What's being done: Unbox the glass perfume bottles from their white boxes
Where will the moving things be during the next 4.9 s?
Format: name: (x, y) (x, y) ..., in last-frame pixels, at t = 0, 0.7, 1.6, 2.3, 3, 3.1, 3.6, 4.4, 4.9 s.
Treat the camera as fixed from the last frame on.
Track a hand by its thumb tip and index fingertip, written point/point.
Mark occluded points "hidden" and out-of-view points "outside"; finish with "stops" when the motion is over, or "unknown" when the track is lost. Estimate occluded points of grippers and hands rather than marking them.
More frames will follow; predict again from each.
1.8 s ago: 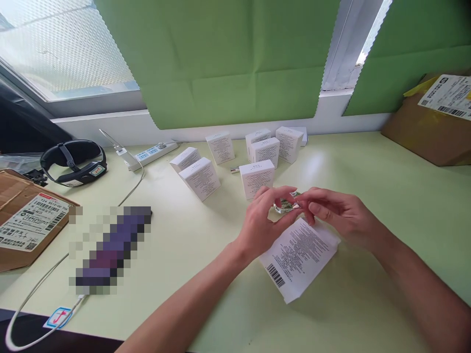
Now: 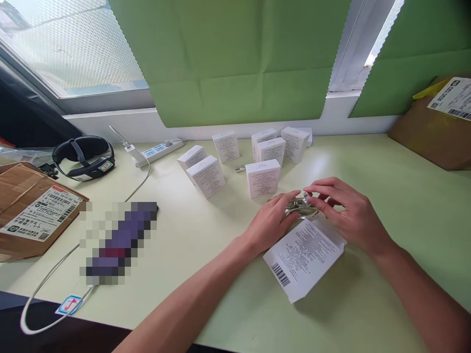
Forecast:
silver perfume cap: (240, 169) (240, 169) (240, 169) (240, 169) (266, 169) (271, 170) (303, 170) (302, 190) (303, 189)
left hand: (300, 215)/(303, 194) (299, 215)/(312, 194) stops
right hand: (314, 200)/(305, 196) (312, 203)/(301, 195) (306, 215)/(301, 208) (305, 212)/(299, 206) (307, 206)/(298, 194) (307, 205)/(298, 193) (305, 205)/(297, 193) stops

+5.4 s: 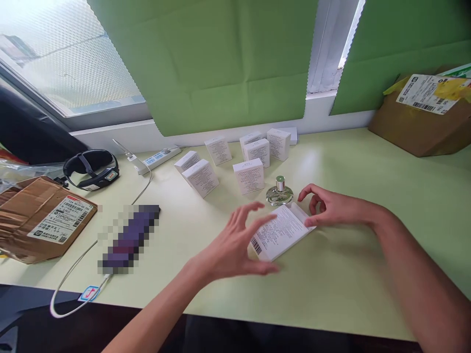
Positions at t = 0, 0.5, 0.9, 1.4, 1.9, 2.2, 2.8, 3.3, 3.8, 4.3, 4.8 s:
white perfume box with flower print: (281, 231) (308, 232) (300, 229) (292, 233) (291, 236) (292, 237) (290, 236) (285, 236) (285, 233) (277, 223) (276, 223)
left hand: (277, 257)/(277, 211) (277, 214)/(285, 219) (274, 221)/(280, 202) (267, 212)/(276, 203) (265, 207)/(275, 204) (265, 207)/(274, 204) (264, 209)/(276, 200) (268, 222)/(271, 194) (283, 259)/(287, 213) (275, 246)/(282, 213) (275, 245)/(281, 213)
right hand: (305, 221)/(298, 200) (317, 228)/(298, 218) (312, 225)/(293, 217) (299, 228)/(277, 210) (295, 231)/(275, 224) (296, 231)/(277, 223) (295, 230)/(274, 214) (284, 228)/(264, 212) (298, 214)/(283, 203) (283, 202)/(273, 178) (283, 199)/(275, 181)

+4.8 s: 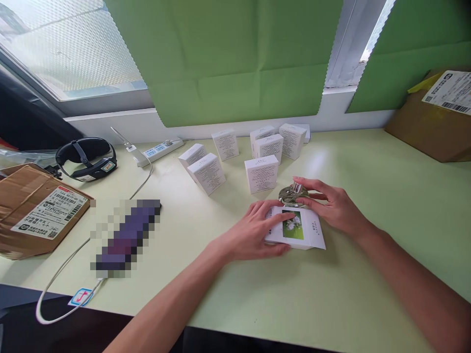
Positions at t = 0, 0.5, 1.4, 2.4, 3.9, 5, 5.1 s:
round glass perfume bottle: (291, 194) (295, 195) (303, 142) (266, 179) hidden hidden hidden
silver perfume cap: (297, 186) (300, 185) (327, 99) (269, 149) hidden (274, 193) (275, 193)
white perfume box with flower print: (295, 228) (297, 228) (265, 197) (273, 203) (272, 207) (275, 203) (275, 202)
left hand: (290, 252)/(298, 217) (292, 253)/(299, 219) (268, 206)/(259, 181) (269, 207)/(258, 188) (269, 204)/(261, 185) (267, 206)/(272, 192) (268, 206)/(270, 191)
right hand: (301, 201)/(292, 180) (303, 198)/(295, 176) (320, 141)/(323, 74) (278, 177)/(257, 136) (274, 194)/(270, 198) (287, 186)/(276, 180) (287, 184)/(277, 177)

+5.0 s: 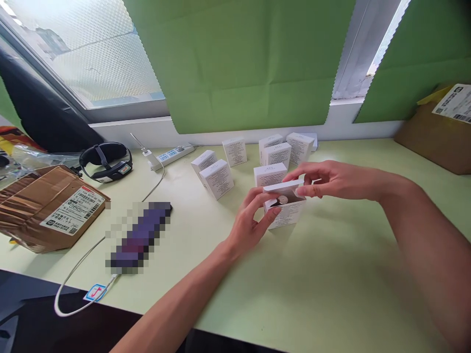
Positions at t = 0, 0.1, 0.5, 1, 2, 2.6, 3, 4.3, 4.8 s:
round glass perfume bottle: hidden hidden hidden hidden hidden hidden (304, 198) hidden (357, 170)
silver perfume cap: (283, 199) (284, 199) hidden hidden hidden hidden hidden hidden (368, 159)
plain white cardboard insert: (313, 140) (313, 140) (313, 140) (313, 140) (313, 140) (313, 140) (313, 140) (313, 140) (307, 128)
left hand: (276, 211)/(281, 199) (277, 212)/(279, 197) (281, 215)/(276, 190) (285, 222)/(285, 205) (292, 227)/(279, 209) (298, 235)/(282, 210) (297, 240)/(284, 198) (283, 221)/(271, 190) (282, 224)/(272, 193)
right hand: (297, 193)/(285, 187) (297, 190)/(286, 184) (285, 197)/(284, 204) (288, 203)/(289, 211) (290, 209)/(298, 200) (304, 215)/(291, 198) (306, 202)/(301, 196) unknown

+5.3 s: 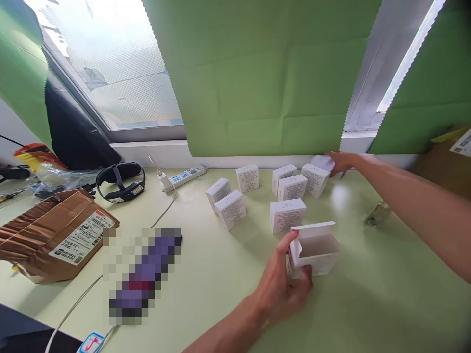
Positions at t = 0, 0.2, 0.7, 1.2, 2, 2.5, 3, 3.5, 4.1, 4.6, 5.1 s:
white perfume box with flower print: (314, 252) (315, 254) (317, 244) (318, 251) (314, 268) (314, 268) (314, 268) (314, 268) (310, 250) (314, 255) (319, 259)
plain white cardboard insert: (322, 164) (368, 146) (411, 258) hidden (383, 234) (336, 248) (318, 240) (325, 249) (376, 239) (369, 247) (363, 253)
left hand: (307, 274)/(295, 234) (306, 269)/(301, 233) (315, 258)/(301, 231) (313, 259)/(302, 230) (335, 286)/(302, 243) (329, 275)/(288, 229) (344, 315)/(277, 232) unknown
right hand: (319, 155)/(320, 149) (353, 154)/(357, 139) (369, 236)/(351, 210) (396, 211)/(345, 193) (356, 241)/(321, 194) (364, 286)/(292, 226) (307, 267)/(297, 188) (314, 239)/(299, 195) (344, 214)/(331, 185) unknown

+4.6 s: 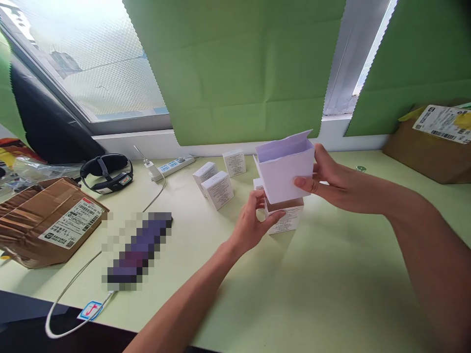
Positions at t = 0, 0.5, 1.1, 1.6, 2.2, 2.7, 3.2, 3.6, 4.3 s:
white perfume box with flower print: (285, 217) (288, 219) (287, 220) (288, 219) (284, 217) (287, 210) (291, 209) (290, 219) (280, 207)
plain white cardboard insert: (292, 171) (292, 179) (280, 185) (282, 187) (287, 189) (297, 204) (293, 206) (289, 208) (282, 208)
left hand: (283, 215)/(271, 198) (287, 217)/(269, 199) (286, 217)/(270, 195) (280, 209)/(274, 197) (277, 209)/(272, 193) (283, 218)/(278, 197) (284, 220)/(278, 197) (280, 213)/(277, 196) (272, 212)/(267, 192)

